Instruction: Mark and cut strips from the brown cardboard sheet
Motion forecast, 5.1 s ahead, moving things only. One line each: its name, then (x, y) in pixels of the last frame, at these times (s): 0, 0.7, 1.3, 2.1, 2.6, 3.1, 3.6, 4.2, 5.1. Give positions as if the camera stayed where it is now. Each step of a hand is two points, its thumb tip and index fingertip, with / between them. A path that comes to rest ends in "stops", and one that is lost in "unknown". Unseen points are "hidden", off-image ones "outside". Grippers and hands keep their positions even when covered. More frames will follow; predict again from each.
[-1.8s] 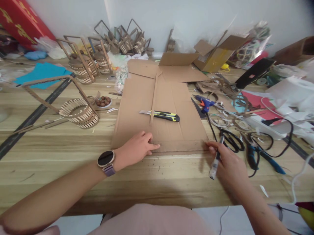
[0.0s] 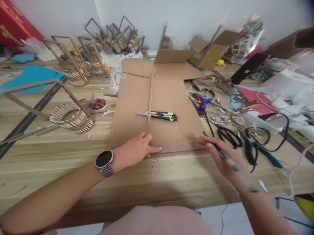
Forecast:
flat brownish ruler: (180, 145) (160, 143) (143, 149) (144, 150) stops
black and clear pen: (221, 152) (194, 153) (171, 156) (175, 159) (175, 160) (176, 162) stops
left hand: (149, 152)/(161, 149) (112, 152)/(113, 140) (117, 157)/(123, 150) (112, 157)/(122, 152) stops
right hand: (204, 144)/(198, 142) (185, 146)/(181, 143) (163, 150)/(160, 147) (168, 150)/(163, 149) (168, 150)/(164, 153) stops

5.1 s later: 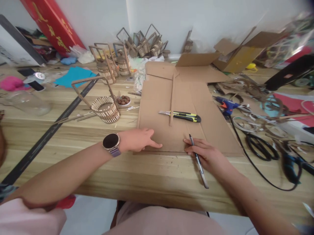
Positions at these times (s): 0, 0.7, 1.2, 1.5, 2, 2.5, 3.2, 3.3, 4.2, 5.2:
flat brownish ruler: (163, 146) (164, 146) (165, 148) (164, 147) (165, 146) (166, 143) (158, 117) stops
black and clear pen: (198, 161) (156, 156) (150, 156) (149, 156) (214, 153) (192, 127) (188, 117) stops
yellow and black utility knife: (183, 116) (183, 116) (183, 116) (183, 116) (183, 116) (183, 116) (178, 114) (179, 113) (227, 146) (225, 161)
left hand: (142, 143)/(161, 146) (151, 147)/(156, 150) (147, 145)/(160, 149) (145, 144)/(160, 148) (142, 146)/(160, 147) (156, 147)/(159, 145) (178, 156)/(177, 147) (181, 153)/(180, 142) (163, 156)/(168, 144) (153, 138)/(156, 131)
right hand: (191, 150)/(185, 153) (144, 155)/(142, 155) (140, 153)/(138, 154) (140, 153)/(137, 155) (193, 149)/(194, 153) (200, 131)/(200, 126) (180, 117)/(177, 113) (180, 118)/(177, 114) (218, 137)/(211, 138) (218, 160)/(203, 146)

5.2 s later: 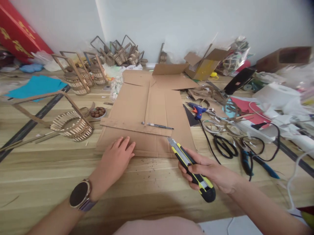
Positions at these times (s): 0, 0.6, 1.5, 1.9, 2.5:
yellow and black utility knife: (192, 170) (174, 152) (166, 152) (162, 152) (165, 154)
left hand: (130, 151)/(134, 143) (151, 138)/(153, 127) (158, 144)/(160, 131) stops
right hand: (187, 169)/(176, 155) (174, 155)/(171, 154) (164, 154)/(165, 152) (167, 152)/(163, 154) (169, 153)/(167, 154)

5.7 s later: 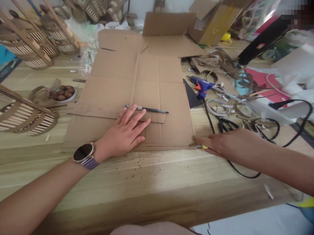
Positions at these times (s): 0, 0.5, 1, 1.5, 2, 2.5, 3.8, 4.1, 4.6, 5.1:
yellow and black utility knife: (206, 148) (208, 146) (210, 144) (155, 143) (189, 140) (213, 141) hidden (193, 142) (164, 144) (164, 144)

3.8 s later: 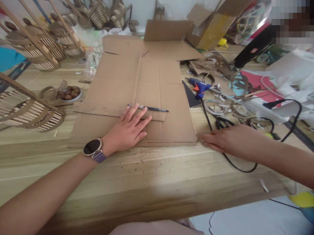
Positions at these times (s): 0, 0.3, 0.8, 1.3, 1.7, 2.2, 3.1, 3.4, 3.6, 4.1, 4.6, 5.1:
brown cardboard sheet: (141, 85) (140, 86) (140, 86) (139, 87) (140, 86) (141, 87) (143, 89) (149, 90) stops
yellow and black utility knife: hidden (192, 138) (165, 140) (164, 140) (209, 138) (234, 139) (203, 129) (217, 123) (185, 130) (147, 147) (177, 143) (183, 143)

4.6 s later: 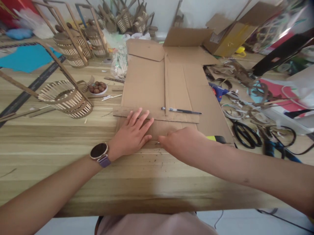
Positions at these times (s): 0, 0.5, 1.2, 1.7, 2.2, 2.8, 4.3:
yellow and black utility knife: (196, 140) (202, 141) (222, 142) (243, 144) (173, 144) (194, 140) (155, 144)
right hand: (175, 144)/(168, 145) (182, 143)/(172, 146) (201, 144)/(187, 145) (214, 143)/(200, 143) (174, 145)/(176, 143) (172, 143)/(168, 144) (155, 146)/(157, 144)

